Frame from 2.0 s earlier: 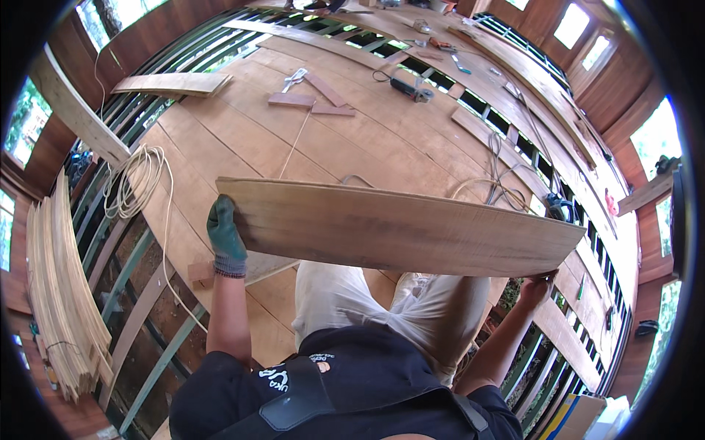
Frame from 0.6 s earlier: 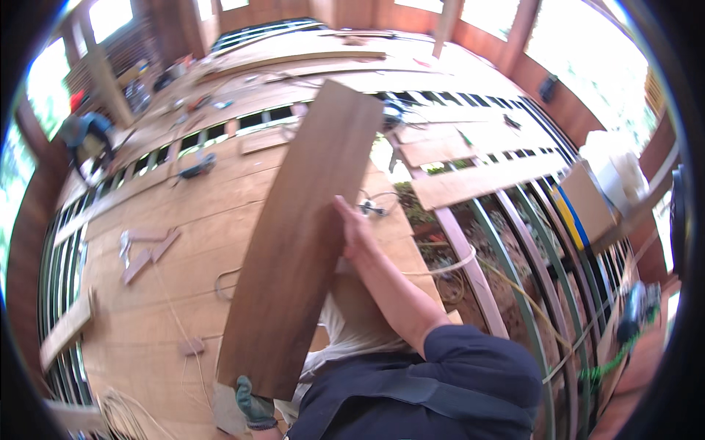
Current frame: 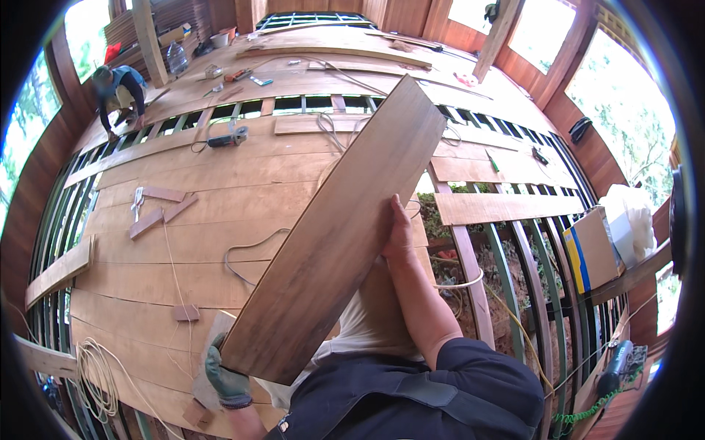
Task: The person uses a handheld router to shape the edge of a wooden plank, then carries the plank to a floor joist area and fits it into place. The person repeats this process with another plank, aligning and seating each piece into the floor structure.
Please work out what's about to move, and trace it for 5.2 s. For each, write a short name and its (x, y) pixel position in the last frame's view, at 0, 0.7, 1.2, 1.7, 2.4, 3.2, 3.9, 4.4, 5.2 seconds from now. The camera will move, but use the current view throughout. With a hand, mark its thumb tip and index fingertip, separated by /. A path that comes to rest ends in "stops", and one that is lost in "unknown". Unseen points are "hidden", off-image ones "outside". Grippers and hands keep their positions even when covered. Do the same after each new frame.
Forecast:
wide brown wooden plank: (333, 229) (328, 230) (328, 246) (334, 238) (326, 238) (316, 257) (324, 225) (406, 272) (524, 185)
left hand: (210, 352)/(222, 335) (211, 334)/(218, 326) (210, 323)/(215, 301) (218, 323)/(215, 296) (229, 333)/(205, 317) (219, 337)/(220, 312) (217, 295)/(211, 275) (150, 287)/(175, 303) (476, 151)/(454, 161)
right hand: (395, 197)/(377, 191) (383, 195)/(380, 194) (408, 186)/(400, 186) (394, 185)/(385, 184) (376, 201)/(373, 200) (391, 200)/(387, 197) (392, 193)/(385, 191) (463, 273)/(447, 273) (540, 207)/(521, 208)

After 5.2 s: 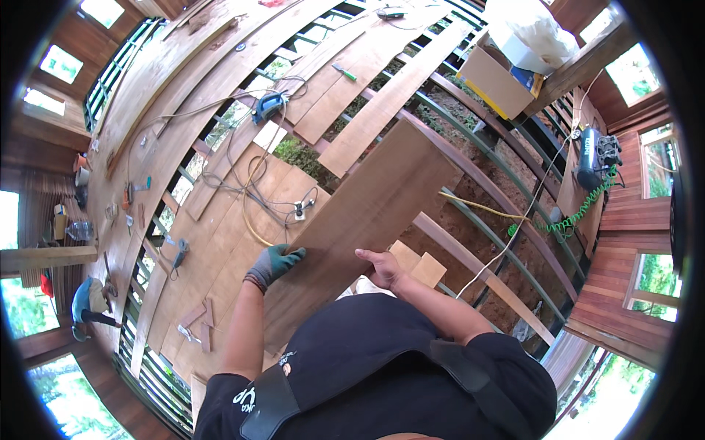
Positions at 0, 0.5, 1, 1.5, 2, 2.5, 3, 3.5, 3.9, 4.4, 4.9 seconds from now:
wide brown wooden plank: (347, 225) (280, 172) (302, 120) (347, 39) (378, 5) outside outside outside outside outside outside
left hand: (304, 253)/(299, 255) (249, 207)/(255, 186) (263, 142)/(274, 129) (298, 62)/(303, 41) (328, 17)/(331, 17) outside outside outside outside outside outside
right hand: (359, 250)/(352, 243) (400, 147)/(379, 154) (395, 128)/(393, 127) (427, 59)/(425, 60) (432, 16)/(430, 15) (452, 16)/(450, 17) (443, 4)/(441, 7) outside outside outside outside

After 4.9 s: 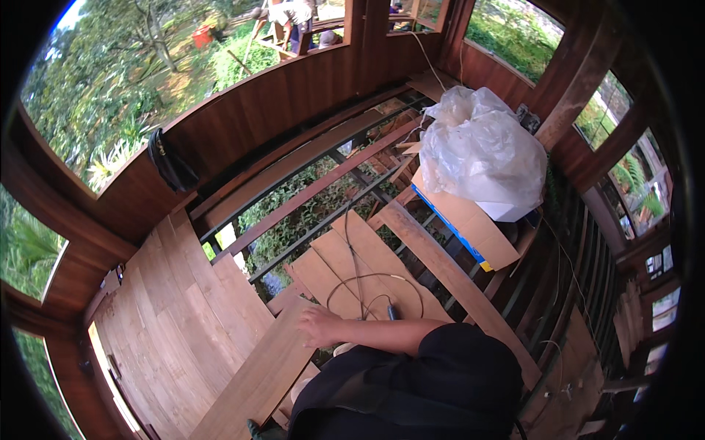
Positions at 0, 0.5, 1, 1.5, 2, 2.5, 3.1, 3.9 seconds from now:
wide brown wooden plank: (259, 376) (194, 332) (156, 300) (135, 278) (139, 226) (110, 249) (103, 274) (106, 275)
left hand: (246, 398)/(245, 392) (177, 334)/(182, 327) (129, 311)/(138, 308) (106, 281)/(119, 279) (108, 235)/(116, 235) (114, 246)/(121, 241) (117, 263)/(122, 251) (117, 278)/(114, 262)
right hand: (308, 345)/(299, 323) (257, 318)/(266, 318) (241, 305)/(249, 313) (226, 318)/(234, 326) (203, 324)/(208, 333) (108, 264)/(119, 252) (93, 302)/(91, 282) (107, 309)/(98, 298)

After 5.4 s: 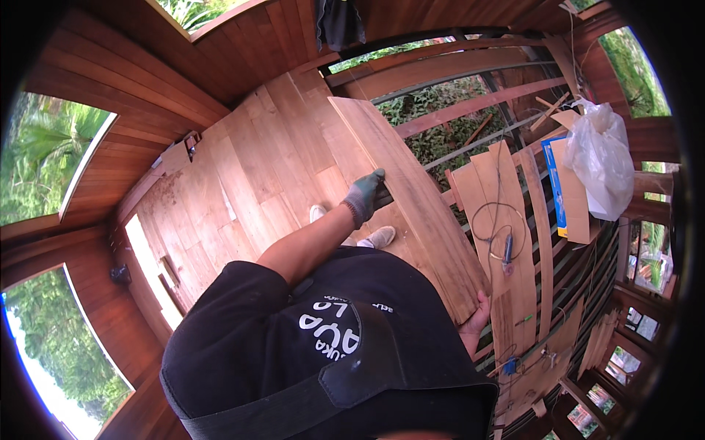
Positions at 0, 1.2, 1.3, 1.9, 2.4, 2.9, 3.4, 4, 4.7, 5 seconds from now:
wide brown wooden plank: (413, 198) (398, 191) (402, 187) (367, 199) (376, 199) (397, 144) (389, 108) (381, 98) stops
left hand: (383, 173)/(388, 176) (354, 148)/(357, 149) (354, 148)/(357, 149) (348, 190)/(354, 194) (355, 197)/(357, 204) (373, 141)/(374, 145) (377, 103)/(375, 104) (367, 96)/(366, 97) (362, 93)/(363, 92) (363, 91)/(363, 90)
right hand: (482, 291)/(471, 277) (484, 261)/(474, 251) (484, 259)/(474, 249) (450, 276)/(444, 271) (450, 288)/(442, 289) (449, 219)/(444, 222) (429, 152)/(425, 158) (415, 135)/(415, 145) (410, 134)/(413, 144) (409, 135)/(413, 144)

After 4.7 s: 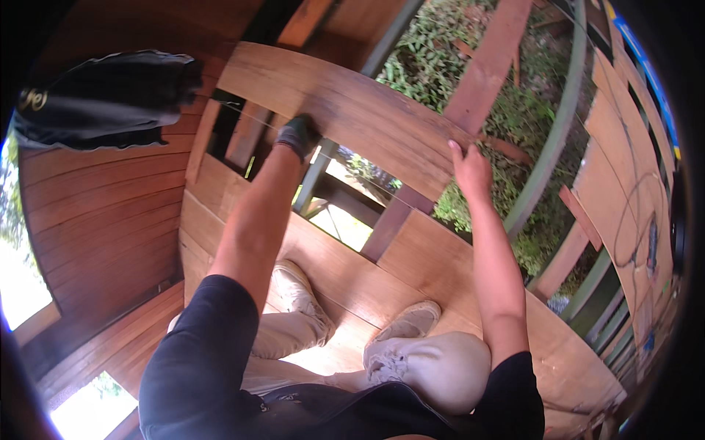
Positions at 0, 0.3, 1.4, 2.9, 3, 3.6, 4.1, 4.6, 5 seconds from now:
wide brown wooden plank: (344, 110) (342, 108) (345, 111) (346, 112) (344, 111) (346, 111) (351, 111) (350, 107) (362, 112)
left hand: (313, 116)/(314, 113) (310, 116)/(310, 110) (305, 117)/(306, 114) (315, 117)/(315, 119) (312, 117)/(311, 119) (318, 119)/(319, 123) (357, 146)/(329, 119) (351, 148)/(335, 121) (342, 159)/(327, 138)
right hand: (452, 143)/(468, 156) (452, 146)/(468, 156) (444, 148)/(459, 155) (448, 156)/(467, 154) (443, 157)/(463, 155) (444, 150)/(462, 156) (444, 150)/(462, 156) (450, 142)/(459, 146) (470, 148)/(473, 148)

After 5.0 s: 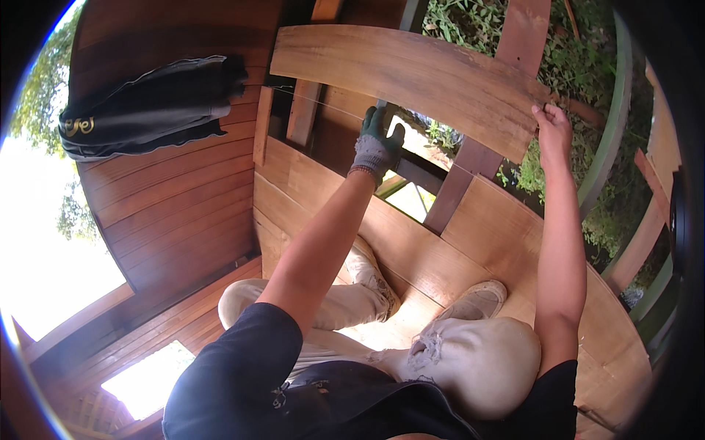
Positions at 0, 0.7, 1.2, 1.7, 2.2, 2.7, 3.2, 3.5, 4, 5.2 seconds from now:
wide brown wooden plank: (410, 75) (403, 83) (407, 74) (401, 69) (400, 67) (396, 65) (389, 68) (389, 65) (391, 73) (394, 65)
left hand: (398, 126)/(380, 107) (399, 171)/(380, 143) (399, 184)/(387, 155) (405, 187)/(394, 160) (402, 186)/(392, 161) (388, 157)/(358, 137) (389, 148)/(382, 139) (312, 111)/(310, 113) (310, 107)/(311, 115) (310, 104)/(311, 111)
right hand: (534, 104)/(538, 105) (522, 97)/(525, 107) (526, 80)/(529, 86) (520, 82)/(522, 87) (516, 80)/(519, 86) (512, 86)/(531, 78) (512, 84)/(540, 75) (513, 85)/(536, 70) (519, 92)/(533, 73) (467, 51)/(491, 57)

